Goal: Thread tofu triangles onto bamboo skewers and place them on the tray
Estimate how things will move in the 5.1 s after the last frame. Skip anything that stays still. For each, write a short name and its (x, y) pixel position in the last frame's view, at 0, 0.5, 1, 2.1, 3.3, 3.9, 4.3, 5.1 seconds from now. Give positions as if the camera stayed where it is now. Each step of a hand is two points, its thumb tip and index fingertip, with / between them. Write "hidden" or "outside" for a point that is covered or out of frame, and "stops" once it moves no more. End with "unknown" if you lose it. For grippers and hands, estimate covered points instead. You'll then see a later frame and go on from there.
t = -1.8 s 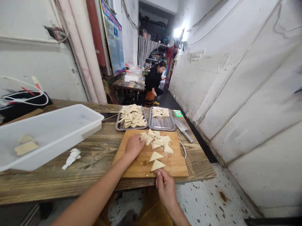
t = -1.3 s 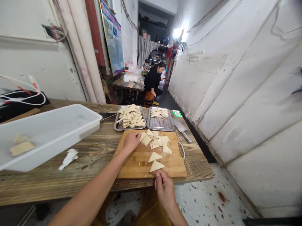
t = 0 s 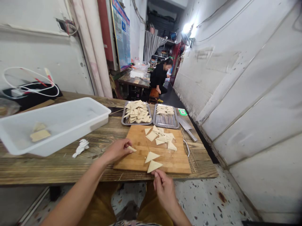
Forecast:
bamboo skewer with tofu triangles: (153, 162) (143, 169) (143, 168) (143, 167) (144, 165) (144, 164) (144, 164) (144, 160)
tofu triangle: (132, 149) (131, 141) (132, 142) (135, 144) (138, 146) stops
left hand: (132, 150)/(131, 148) (129, 141)/(131, 136) (130, 142)/(133, 139) (135, 143)/(136, 140) (138, 144)/(140, 143) stops
right hand: (155, 174)/(151, 178) (148, 180)/(143, 186) (147, 179)/(143, 186) (147, 178)/(142, 184) (146, 175)/(142, 184) (147, 174)/(143, 183) (147, 174)/(143, 183) (148, 171)/(143, 178)

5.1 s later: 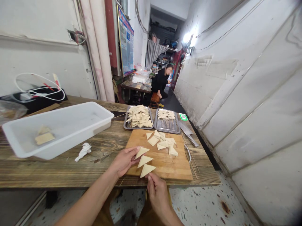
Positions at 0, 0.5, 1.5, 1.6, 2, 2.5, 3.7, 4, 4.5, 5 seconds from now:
bamboo skewer with tofu triangles: (146, 165) (147, 163) (168, 115) (167, 114) (165, 115) stops
tofu triangle: (142, 151) (145, 149) (165, 111) (165, 111) (164, 112) (166, 113) stops
bamboo skewer: hidden hidden hidden hidden hidden (196, 171) (201, 161) (189, 169) (158, 167) (152, 161)
tofu triangle: (152, 141) (152, 141) (152, 141) (152, 141) (152, 141) (152, 141) (154, 141) (153, 141) (141, 146) (135, 144)
left hand: (141, 148)/(144, 148) (145, 152)/(146, 151) (135, 157)/(136, 153) (135, 158)/(136, 153) (135, 158)/(136, 152) (143, 149)/(141, 144) (153, 145)/(153, 138) (151, 142)/(151, 136) (138, 148)/(138, 144) (133, 145)/(132, 143)
right hand: (149, 177)/(145, 184) (151, 175)/(146, 182) (171, 118)/(173, 118) (170, 117)/(173, 117) (167, 117)/(170, 116) (197, 161)/(198, 164) (207, 168)/(205, 169) (192, 181)/(190, 182) (173, 185)/(168, 183) (162, 183)/(156, 178)

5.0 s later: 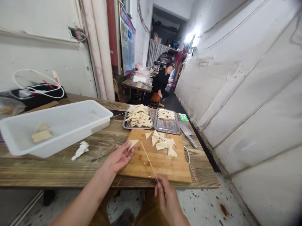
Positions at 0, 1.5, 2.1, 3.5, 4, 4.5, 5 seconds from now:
bamboo skewer: (150, 162) (144, 168) (145, 165) stops
tofu triangle: (133, 144) (138, 146) (142, 146) (142, 146) (143, 147) stops
left hand: (131, 145)/(130, 142) (136, 145)/(135, 143) (139, 146)/(140, 144) (140, 144)/(140, 144) (141, 145)/(142, 144) stops
right hand: (159, 185)/(154, 180) (151, 190)/(148, 178) (149, 182)/(142, 179) (147, 179)/(141, 173) stops

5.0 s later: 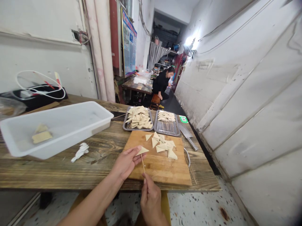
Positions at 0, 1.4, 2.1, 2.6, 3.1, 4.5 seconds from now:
bamboo skewer: (143, 166) (145, 158) (156, 163) (167, 163) (167, 163) (147, 164)
tofu triangle: (143, 151) (148, 157) (155, 159) (167, 163) (167, 163) (149, 172)
tofu triangle: (154, 143) (154, 143) (154, 143) hidden hidden (140, 144)
left hand: (141, 149)/(141, 148) (146, 155)/(148, 154) (153, 152)/(155, 154) unknown
right hand: (146, 183)/(142, 174) (148, 174)/(143, 171) (159, 171)/(153, 172) (169, 174)/(163, 177) (169, 174)/(163, 176) (154, 186)/(148, 190)

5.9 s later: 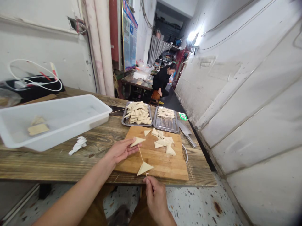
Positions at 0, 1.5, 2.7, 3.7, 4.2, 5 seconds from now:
tofu triangle: (138, 141) (141, 142) (142, 144) (141, 143) (142, 145) (142, 146)
right hand: (149, 180)/(143, 186) (147, 178)/(141, 183) (147, 178)/(140, 183) (148, 185)/(141, 189) (147, 182)/(140, 184) (146, 179)/(139, 180)

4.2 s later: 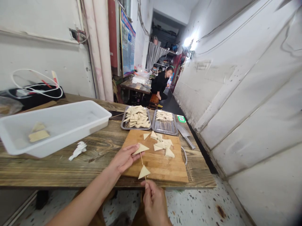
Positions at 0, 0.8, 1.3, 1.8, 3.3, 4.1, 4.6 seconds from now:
bamboo skewer: (143, 163) (142, 162) (143, 160) (142, 160) (144, 156) (144, 165) (144, 165)
tofu triangle: (144, 172) (143, 170) (143, 164) (143, 164) (145, 161) (147, 172) (147, 173)
left hand: (139, 147)/(141, 145) (138, 147)/(140, 145) (138, 147)/(139, 147) (139, 150)/(142, 148) (142, 152)/(144, 152) (136, 149)/(138, 148) (134, 147)/(135, 145)
right hand: (146, 184)/(139, 187) (145, 181)/(138, 183) (146, 176)/(139, 180) (146, 175)/(140, 181) (149, 170)/(143, 174) (152, 183)/(147, 192) (153, 184)/(146, 189)

